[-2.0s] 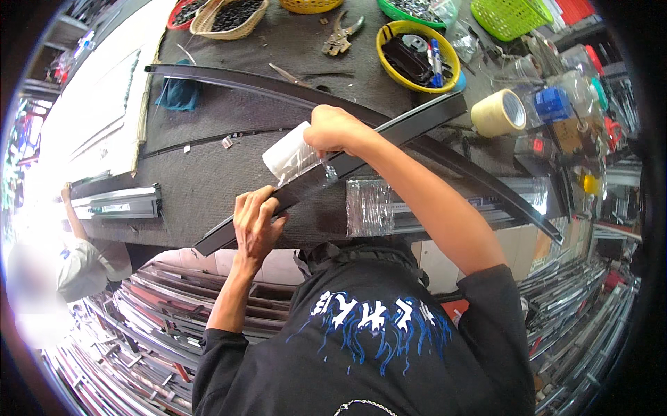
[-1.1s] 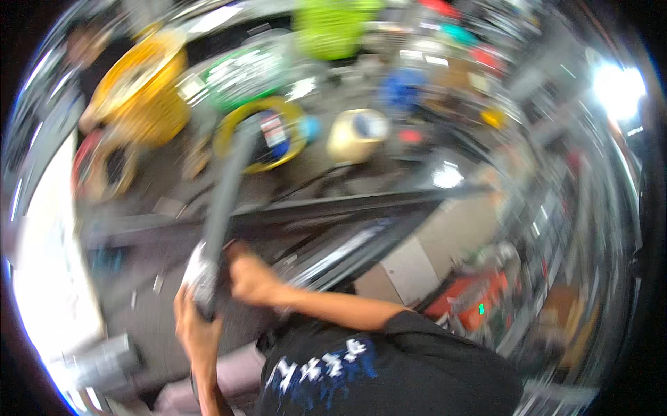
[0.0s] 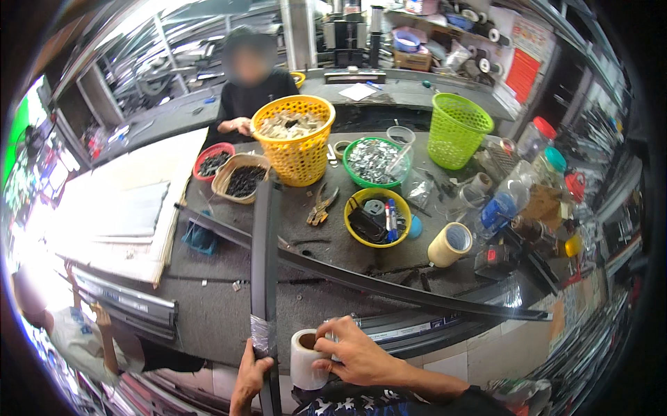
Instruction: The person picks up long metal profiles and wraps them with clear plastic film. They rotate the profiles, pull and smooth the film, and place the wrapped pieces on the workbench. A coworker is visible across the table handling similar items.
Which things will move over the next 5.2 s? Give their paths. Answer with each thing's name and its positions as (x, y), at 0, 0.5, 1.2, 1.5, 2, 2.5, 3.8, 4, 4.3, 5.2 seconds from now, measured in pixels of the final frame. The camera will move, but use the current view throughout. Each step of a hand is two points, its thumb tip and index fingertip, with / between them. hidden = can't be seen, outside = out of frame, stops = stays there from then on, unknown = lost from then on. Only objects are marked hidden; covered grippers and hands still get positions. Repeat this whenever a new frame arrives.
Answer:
roll of clear stretch film: (310, 359) (322, 389) (323, 363) (322, 375) (326, 397) outside (366, 355) (355, 352) (307, 354) (264, 346)
bundle of short dark metal profiles: (264, 307) (271, 332) (266, 340) (273, 340) (275, 341) (255, 321) (403, 258) (432, 276) (406, 285) (315, 281)
left hand: (273, 359)/(260, 336) (299, 384)/(266, 363) (298, 366)/(273, 353) (299, 361)/(274, 350) (301, 367)/(277, 343) (303, 391)/(287, 363) (385, 343)/(380, 313) (376, 368)/(388, 331) (337, 353)/(364, 313) (313, 322)/(336, 298)
right hand: (313, 364)/(317, 349) (329, 396)/(315, 344) (333, 363)/(307, 323) (328, 386)/(326, 339) (349, 403)/(310, 407) outside (368, 370)/(368, 382) (357, 366)/(354, 381) (304, 383)/(305, 382) (284, 338)/(299, 340)

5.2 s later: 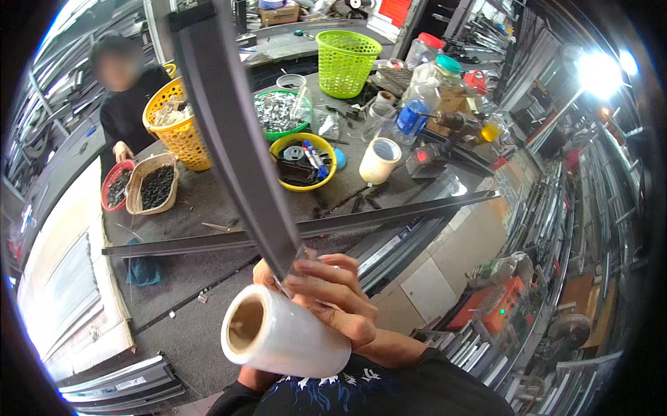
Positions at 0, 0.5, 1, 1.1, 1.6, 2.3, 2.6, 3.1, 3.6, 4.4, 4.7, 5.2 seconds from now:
roll of clear stretch film: (283, 333) (291, 316) (302, 287) (283, 302) (261, 318) (266, 323) (272, 331) (276, 328) (266, 324) (261, 338) (298, 314) (298, 296)
bundle of short dark metal profiles: (279, 244) (267, 247) (217, 262) (215, 262) (216, 243) (230, 243) (222, 256) (225, 254) (223, 262) (224, 238) (237, 247) (249, 237)
left hand: (302, 284)/(306, 252) (289, 292)/(292, 260) (231, 288)/(242, 246) (227, 288)/(242, 251) (223, 267)/(228, 228) (226, 265)/(228, 232) (239, 267)/(243, 237) (229, 276)/(234, 238) (202, 273)/(222, 229) (225, 253)/(230, 219) (243, 266)/(245, 238) (263, 243)/(247, 227)
right hand: (295, 313)/(315, 303) (275, 305)/(295, 283) (270, 291)/(283, 266) (274, 297)/(278, 268) (258, 314)/(258, 282) (265, 313)/(272, 282) (277, 326)/(270, 294) (269, 319)/(266, 284) (259, 315)/(261, 283) (269, 322)/(264, 295) (281, 300)/(281, 267) (278, 291)/(291, 253)

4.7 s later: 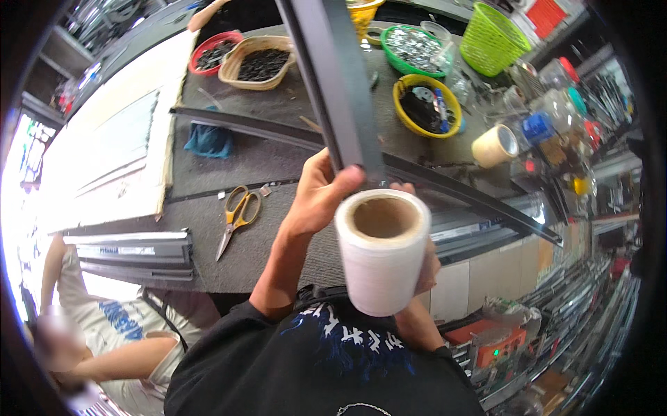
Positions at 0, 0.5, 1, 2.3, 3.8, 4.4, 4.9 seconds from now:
roll of clear stretch film: (381, 251) (391, 233) (418, 225) (484, 312) (357, 189) stops
bundle of short dark metal profiles: (354, 151) (374, 146) (370, 143) (441, 91) (230, 247) (261, 261) (268, 239)
left hand: (357, 172)/(364, 147) (391, 159)/(373, 136) (355, 163)/(365, 133) (438, 22)/(453, 44) (118, 250)/(128, 217) (142, 253)/(139, 235) (149, 227)/(152, 209)
right hand: (365, 228)/(386, 194) (367, 217)/(402, 185) (379, 211)/(408, 188) (470, 305)/(471, 271) (325, 272)/(331, 241) (316, 282)/(317, 248) (324, 251)/(327, 230)

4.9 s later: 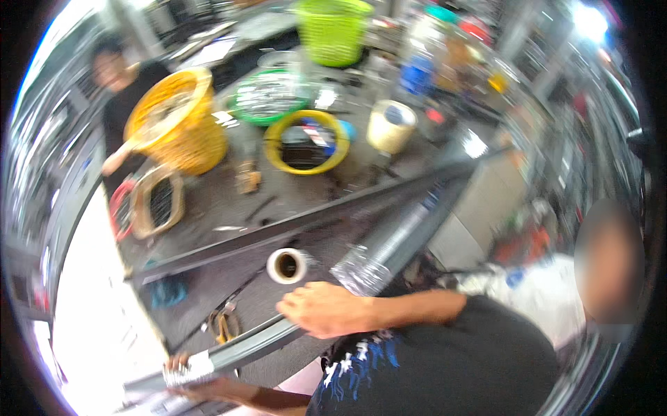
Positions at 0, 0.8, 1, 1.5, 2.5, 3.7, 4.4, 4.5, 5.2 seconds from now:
bundle of short dark metal profiles: (255, 343) (259, 320) (271, 304) (271, 312) (272, 319) (270, 328) (274, 338) (271, 341) (268, 336)
left hand: (171, 383)/(163, 368) (269, 379)/(276, 359) (336, 397)/(330, 389) (338, 388)/(327, 381) (291, 374)/(295, 368) (228, 325)/(236, 310) (236, 327)/(245, 326) (232, 329)/(242, 327) (181, 346)/(196, 324)
right hand: (301, 327)/(292, 310) (320, 346)/(313, 318) (329, 338)/(325, 309) (327, 346)/(322, 315) (323, 336)/(320, 316) (311, 340)/(315, 327) (312, 356)/(304, 326) (319, 357)/(310, 327) (320, 343)/(327, 314)

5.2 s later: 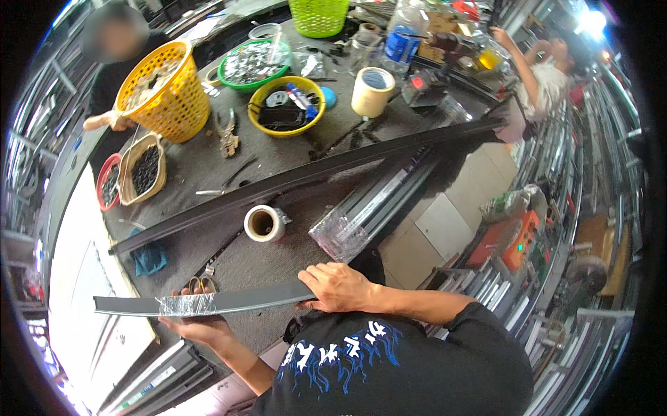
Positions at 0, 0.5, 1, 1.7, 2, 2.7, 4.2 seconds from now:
bundle of short dark metal profiles: (245, 301) (258, 300) (248, 290) (284, 283) (283, 286) (274, 327) (282, 293)
left hand: (160, 313)/(175, 291) (169, 297)/(185, 281) (183, 307)/(193, 284) (165, 285)/(149, 286) (155, 287)/(150, 290) (133, 317)/(133, 308) (142, 274)/(139, 283)
right hand: (298, 308)/(305, 278) (308, 306)/(334, 290) (368, 280)/(363, 275) (428, 243)/(415, 246) (437, 239)/(420, 240) (410, 264)/(400, 293) (417, 234)/(415, 255)

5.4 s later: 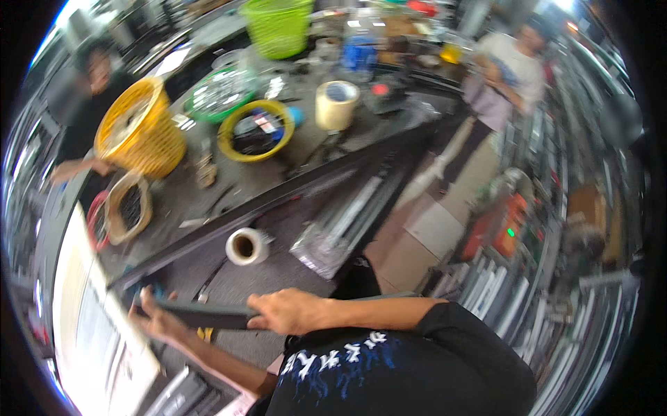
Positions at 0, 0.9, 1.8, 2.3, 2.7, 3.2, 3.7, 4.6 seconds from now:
bundle of short dark metal profiles: (255, 317) (252, 315) (239, 307) stops
long black metal profile: (292, 187) (292, 187) (292, 187) (276, 200) (256, 201) (252, 227) (251, 233) (205, 190)
long black metal profile: hidden hidden hidden (263, 209) (243, 214) (236, 242) (235, 251) (220, 249)
left hand: (141, 290)/(136, 295) (133, 303)/(131, 310) (180, 300)/(175, 315) (182, 296)/(175, 314) (164, 296)/(163, 302) (151, 280)/(150, 274) (155, 282)/(152, 280) (151, 269)/(149, 258)
right hand: (250, 324)/(260, 307) (290, 328)/(275, 304) (314, 200)/(295, 173) (309, 195)/(298, 175) (309, 195)/(302, 173) (307, 224)/(302, 195) (307, 222)/(310, 199) (308, 199)/(312, 180)

